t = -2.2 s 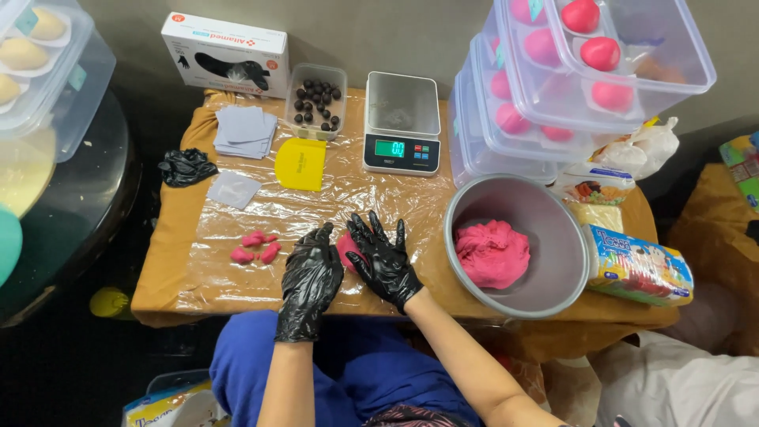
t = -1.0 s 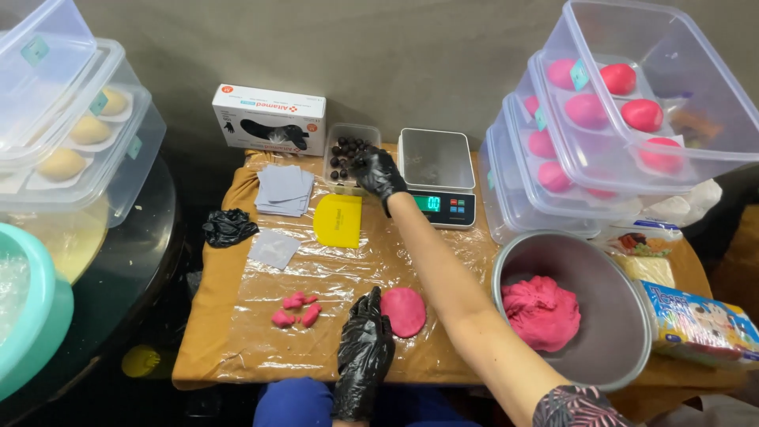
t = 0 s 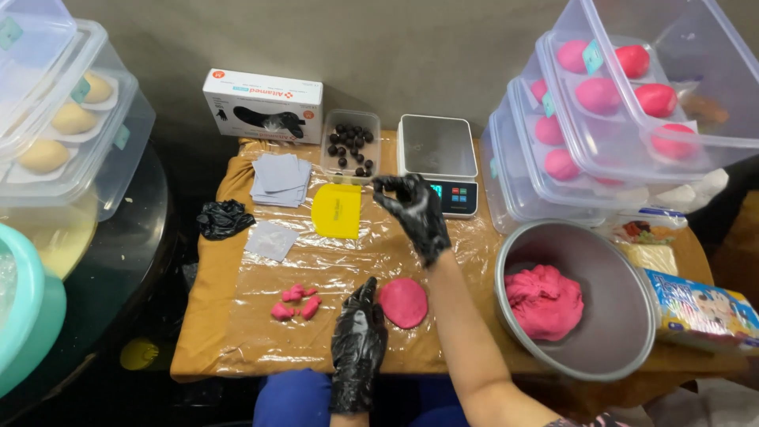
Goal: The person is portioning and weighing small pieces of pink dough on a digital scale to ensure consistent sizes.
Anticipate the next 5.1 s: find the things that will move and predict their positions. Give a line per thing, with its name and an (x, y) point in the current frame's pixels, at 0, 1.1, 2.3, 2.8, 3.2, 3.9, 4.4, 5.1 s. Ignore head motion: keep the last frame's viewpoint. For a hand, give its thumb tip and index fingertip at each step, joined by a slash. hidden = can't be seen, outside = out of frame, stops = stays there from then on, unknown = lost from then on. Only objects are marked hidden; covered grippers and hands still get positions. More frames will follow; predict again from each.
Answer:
dark chocolate ball: (378, 185) (415, 295) hidden hidden hidden hidden hidden hidden
left hand: (370, 296)/(363, 277) (387, 293)/(377, 287) (403, 305)/(396, 297) (385, 305)/(392, 287) (392, 290)/(386, 282) (403, 274)/(398, 275) (414, 285)/(412, 282) (417, 311)/(406, 279)
right hand: (363, 197)/(371, 187) (429, 299)/(426, 277) (407, 297)/(415, 287) (396, 301)/(416, 290) (400, 299)/(411, 296) (411, 337)/(418, 319) (408, 321)/(417, 321) (407, 294)/(414, 288)

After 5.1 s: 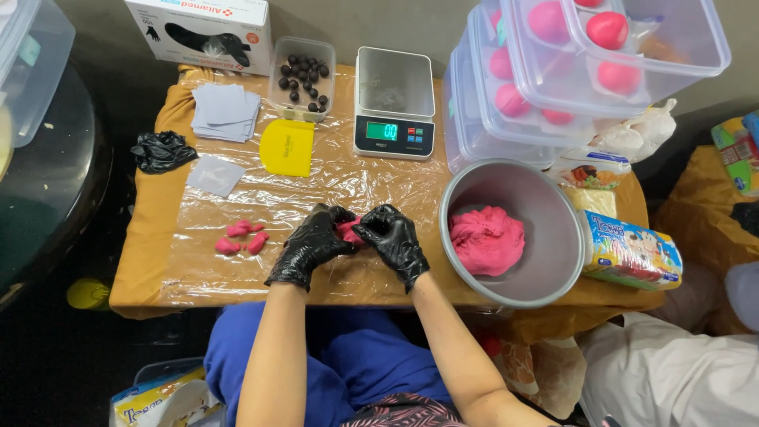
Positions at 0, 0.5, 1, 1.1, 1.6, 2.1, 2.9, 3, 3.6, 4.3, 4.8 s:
pink dough portion: (349, 230) (350, 226) (352, 231) (352, 228) (356, 222) (354, 233) (340, 225) (341, 230) (349, 262) (367, 231) (365, 219)
left hand: (362, 247)/(354, 218) (352, 237)/(345, 217) (352, 223)/(349, 215) (351, 220)/(344, 207) (344, 205)/(343, 207) (307, 196)/(305, 193) (290, 199)/(287, 190) (288, 199)/(283, 191) (292, 202)/(284, 193) stops
right hand: (353, 231)/(361, 226) (352, 240)/(350, 215) (351, 222)/(352, 211) (352, 226)/(354, 207) (356, 233)/(360, 205) (353, 242)/(338, 224) (323, 221)/(324, 192) (328, 254)/(317, 228) (346, 266)/(335, 237) (358, 232)/(369, 208) (358, 220)/(364, 196)

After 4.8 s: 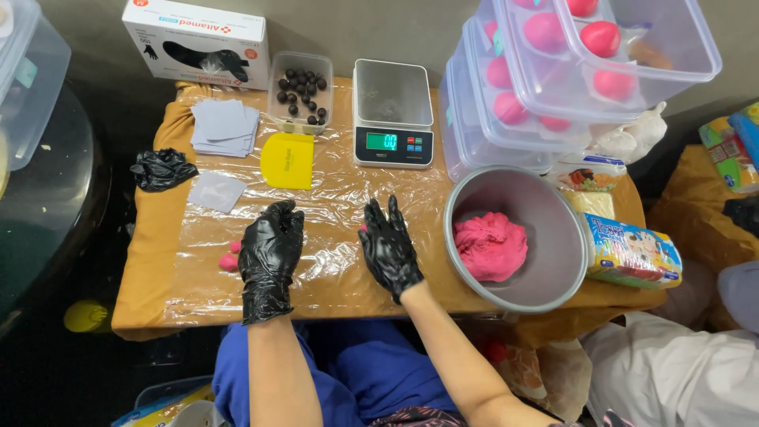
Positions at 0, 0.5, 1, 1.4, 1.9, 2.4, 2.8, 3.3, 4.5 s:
pink dough portion: (368, 230) (369, 240) (372, 240) (369, 252) (362, 242) (345, 245) (357, 232) hidden (331, 252)
right hand: (360, 231)/(365, 207) (357, 249)/(366, 214) (363, 247)/(374, 216) (356, 290)/(352, 256) (364, 212)/(364, 186) (318, 245)/(333, 204) (336, 228)/(357, 198) (312, 253)/(310, 225) (318, 260)/(314, 235)

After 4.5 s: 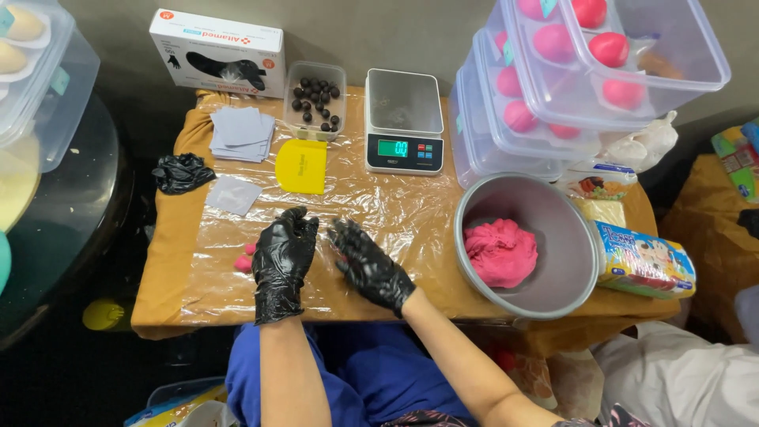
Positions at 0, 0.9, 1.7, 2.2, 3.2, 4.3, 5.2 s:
pink dough portion: (343, 254) (364, 249) (373, 254) (376, 257) (378, 244) hidden (379, 237)
right hand: (330, 261)/(327, 236) (357, 226)/(358, 209) (362, 280)/(360, 255) (369, 271)/(368, 238) (364, 244)/(381, 214) (329, 257)/(341, 218) (352, 234)/(378, 199)

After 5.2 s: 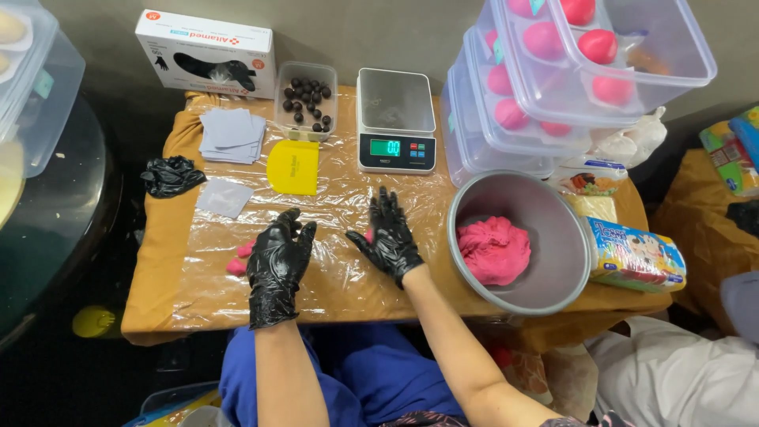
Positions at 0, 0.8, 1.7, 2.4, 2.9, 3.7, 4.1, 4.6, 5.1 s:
pink dough portion: (372, 237) (365, 276) (339, 271) (372, 256) (373, 258) (376, 259) (361, 253) (369, 240) hidden
right hand: (345, 234)/(371, 199) (355, 292)/(350, 256) (329, 257)/(327, 237) (356, 248)/(358, 219) (335, 237)/(339, 215) (372, 270)/(375, 242) (357, 219)/(356, 197) (354, 234)/(363, 207) (354, 236)/(359, 208)

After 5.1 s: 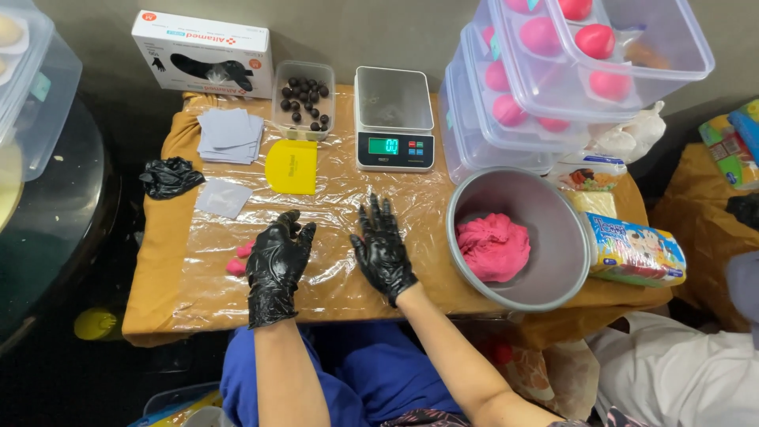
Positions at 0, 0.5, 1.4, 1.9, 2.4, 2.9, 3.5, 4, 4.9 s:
left hand: (312, 223)/(297, 214) (312, 225)/(298, 215) (346, 222)/(337, 218) (355, 266)/(347, 241) (353, 270)/(347, 244) (346, 273)/(345, 244) (345, 273)/(344, 245) (346, 272)/(345, 245) (328, 272)/(323, 244)
right hand: (353, 236)/(358, 207) (365, 227)/(374, 202) (357, 234)/(357, 209) (359, 246)/(373, 219) (369, 256)/(378, 229) (366, 252)/(370, 224) (356, 249)/(377, 213) (361, 244)/(370, 218) (369, 268)/(367, 242)

